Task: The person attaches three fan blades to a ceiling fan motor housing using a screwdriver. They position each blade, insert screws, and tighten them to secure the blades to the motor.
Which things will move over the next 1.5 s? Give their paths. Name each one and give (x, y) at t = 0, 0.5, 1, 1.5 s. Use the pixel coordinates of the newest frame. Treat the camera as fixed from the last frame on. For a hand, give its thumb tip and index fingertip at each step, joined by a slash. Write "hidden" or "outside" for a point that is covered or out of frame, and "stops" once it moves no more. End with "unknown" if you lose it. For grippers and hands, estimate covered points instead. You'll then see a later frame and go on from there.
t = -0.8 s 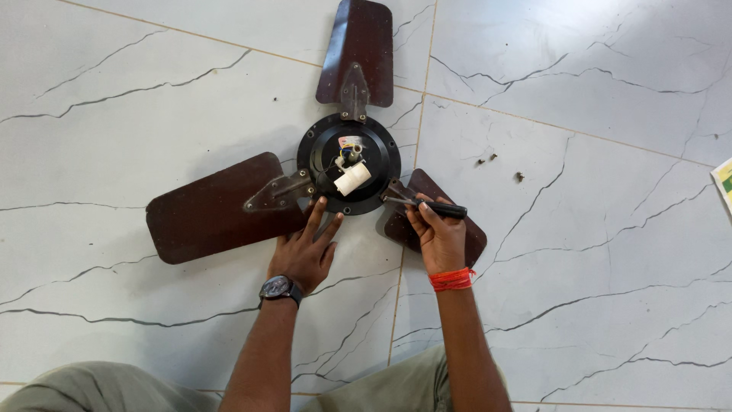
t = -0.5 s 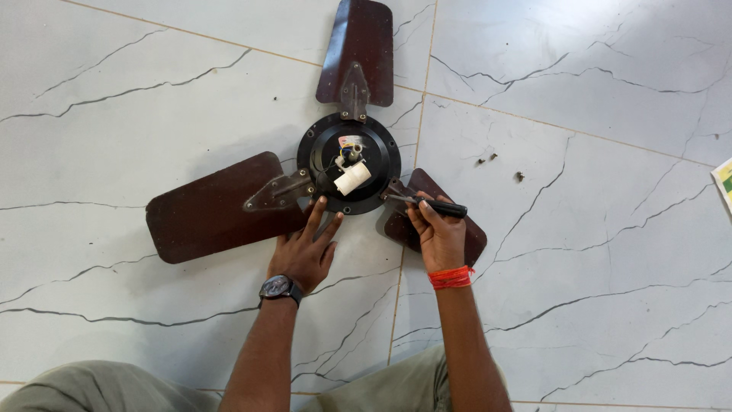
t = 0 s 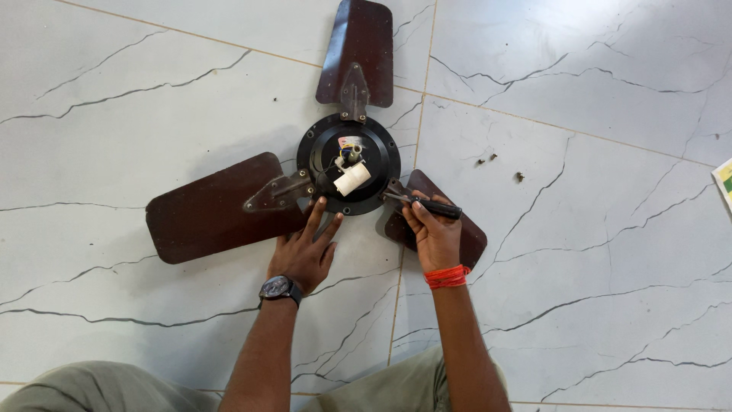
right hand: (418, 204)/(428, 196) (412, 205)/(422, 197) (426, 203)/(455, 188) (403, 209)/(436, 193)

